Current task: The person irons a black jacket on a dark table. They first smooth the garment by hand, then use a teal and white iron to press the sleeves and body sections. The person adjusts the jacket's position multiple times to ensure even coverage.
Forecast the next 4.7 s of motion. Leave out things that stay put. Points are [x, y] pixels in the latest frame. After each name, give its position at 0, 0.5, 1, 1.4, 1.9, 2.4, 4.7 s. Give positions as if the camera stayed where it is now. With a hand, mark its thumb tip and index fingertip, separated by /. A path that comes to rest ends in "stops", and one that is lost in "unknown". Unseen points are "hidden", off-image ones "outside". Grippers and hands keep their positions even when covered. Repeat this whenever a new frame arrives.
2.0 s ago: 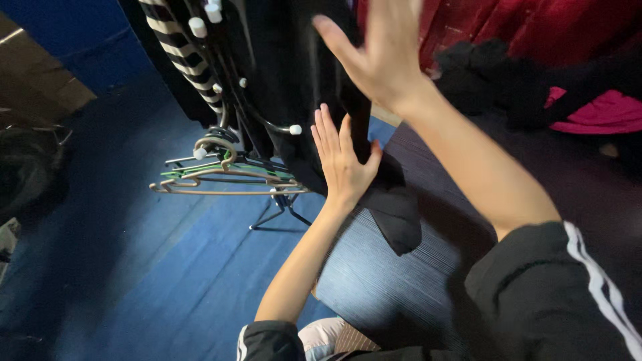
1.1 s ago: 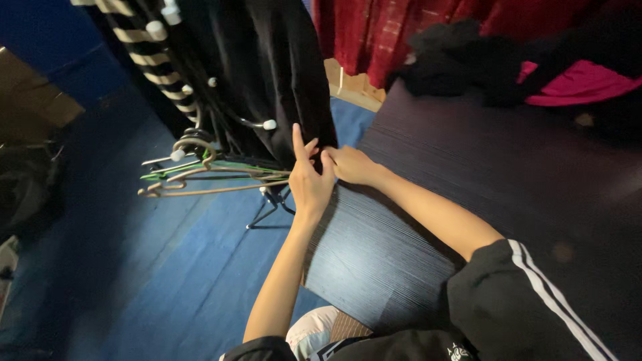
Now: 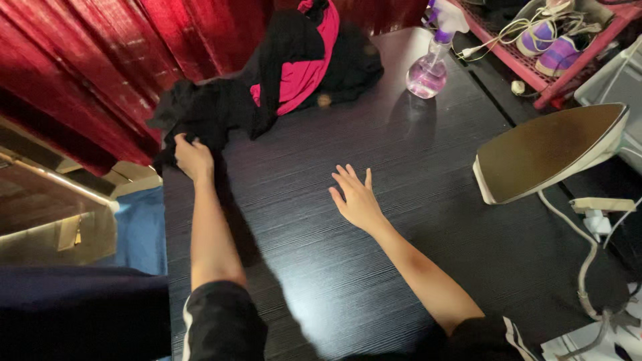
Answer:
long thin black garment: [206, 115] [219, 198] outside outside [329, 300] [307, 266] [203, 175]
left hand: [198, 139]/[186, 135] [174, 192]/[173, 176] outside/[269, 358] outside/[184, 353] [302, 261]/[289, 217] [273, 216]/[269, 202] [380, 196]/[401, 179]
right hand: [331, 191]/[334, 175] [328, 202]/[332, 175] [380, 218]/[389, 199] [493, 245]/[496, 224] [380, 204]/[378, 171] [376, 225]/[345, 201] [363, 85]/[356, 80]

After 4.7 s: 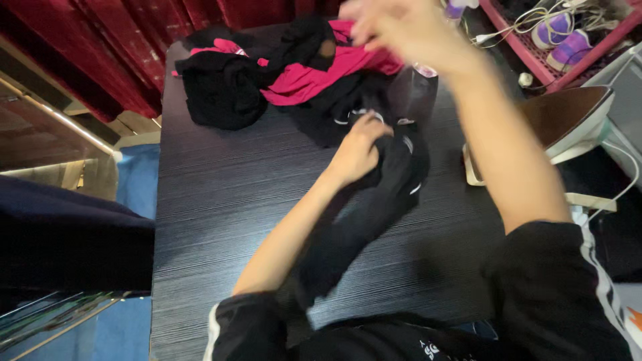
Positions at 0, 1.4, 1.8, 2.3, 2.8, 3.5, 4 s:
black jacket with white piping: [366, 191] [264, 117] [279, 101] [263, 83] [248, 110] stops
bright pink shirt: [326, 72] [326, 72] [381, 67] [365, 42] [371, 57] stops
crumpled plain black garment: hidden [385, 156] [351, 136] [351, 136] [346, 189] [336, 307] [320, 244]
left hand: [371, 145]/[393, 129] [241, 97]/[234, 61] [291, 120]/[287, 79] [262, 110]/[265, 72] [289, 146]/[308, 120] [296, 221]/[269, 210] [240, 223]/[250, 187]
right hand: [367, 15]/[361, 15] [426, 154]/[411, 130] [364, 152]/[365, 111] [355, 119]/[357, 85] [329, 182]/[332, 176] [355, 243]/[356, 211] [394, 174]/[386, 160]

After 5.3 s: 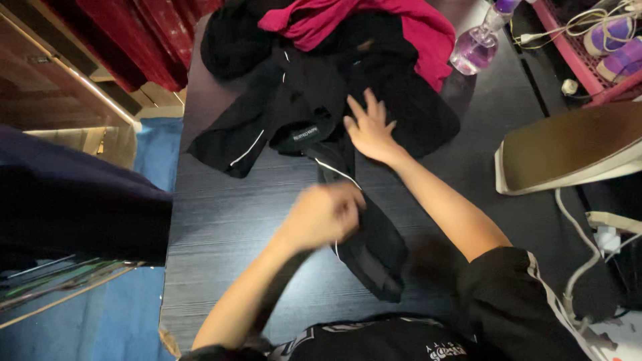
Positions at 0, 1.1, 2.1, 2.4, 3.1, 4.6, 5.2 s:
black jacket with white piping: [306, 135] [309, 218] [304, 235] [308, 225] [320, 212] [291, 182] [270, 182]
crumpled plain black garment: [406, 105] [415, 98] [377, 98] [356, 85] [365, 79] stops
left hand: [349, 214]/[357, 201] [311, 285]/[323, 272] [327, 222]/[340, 185] [337, 221]/[352, 185] [306, 165]/[307, 149] [175, 67]/[153, 19] [209, 224]/[223, 196]
right hand: [346, 123]/[350, 98] [333, 89]/[313, 68] [314, 114]/[351, 70] [300, 92]/[325, 48] [353, 209]/[349, 174] [411, 214]/[409, 204] [434, 195]/[440, 165]

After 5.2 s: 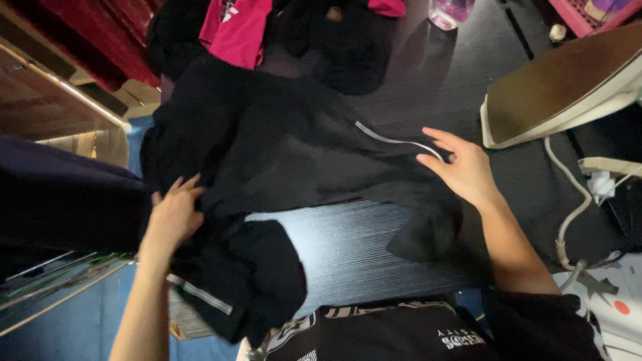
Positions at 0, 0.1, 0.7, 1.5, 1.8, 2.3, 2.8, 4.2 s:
black jacket with white piping: [251, 165] [246, 178] [249, 173] [225, 170] [229, 169] [228, 174] [232, 169] [239, 155]
left hand: [200, 215]/[212, 187] [188, 232]/[195, 205] [324, 140]/[317, 113] [275, 122]/[245, 98] [270, 120]/[254, 110] [270, 124]/[246, 107] [303, 168]/[275, 133] [314, 89]/[311, 87]
right hand: [420, 162]/[423, 131] [417, 164]/[422, 139] [414, 212]/[418, 199] [474, 210]/[467, 195] [450, 219]/[453, 207] [446, 214]/[467, 189] [440, 193]/[454, 167] [445, 165]/[450, 153]

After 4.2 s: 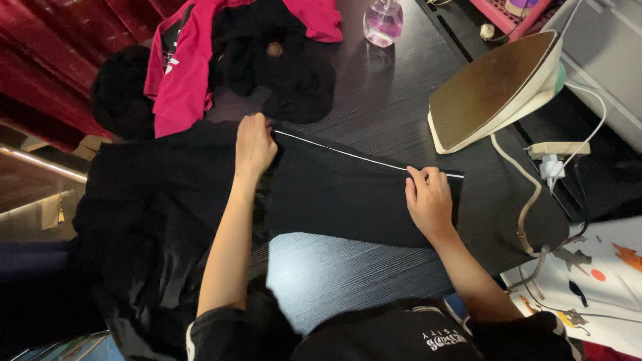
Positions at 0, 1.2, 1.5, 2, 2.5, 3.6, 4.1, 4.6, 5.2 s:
teal and white iron: [497, 92] [497, 92] [497, 92] [508, 99] [459, 120] [342, 189] [336, 199] [323, 187] [309, 187]
black jacket with white piping: [206, 206] [205, 213] [195, 216] stops
left hand: [269, 129]/[265, 128] [286, 176]/[263, 140] [276, 193]/[254, 163] [281, 229]/[260, 195] [287, 238]/[262, 194] [284, 240]/[251, 193] stops
right hand: [407, 181]/[409, 169] [409, 193]/[415, 174] [436, 192]/[441, 178] [510, 124]/[535, 114] [508, 90]/[521, 84] [339, 176]/[365, 163] [335, 193]/[354, 173] [315, 168]/[343, 158] [298, 165]/[327, 155]

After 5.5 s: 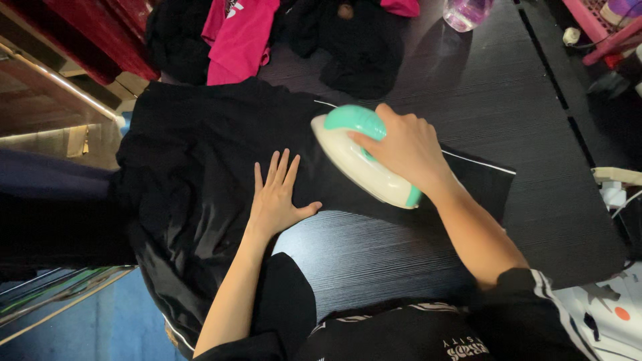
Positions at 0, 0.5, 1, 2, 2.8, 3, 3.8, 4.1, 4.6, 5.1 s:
teal and white iron: [365, 156] [362, 151] [372, 186] [387, 196] [394, 189] [423, 179] [461, 191] [464, 200] [472, 193] [455, 225]
right hand: [352, 136]/[380, 129] [349, 122]/[382, 121] [379, 173]/[389, 164] [402, 191]/[402, 179] [409, 176]/[417, 166] [444, 163]/[457, 156] [484, 177]/[499, 177] [486, 192]/[501, 184] [496, 183]/[513, 181] [490, 230]/[492, 212]

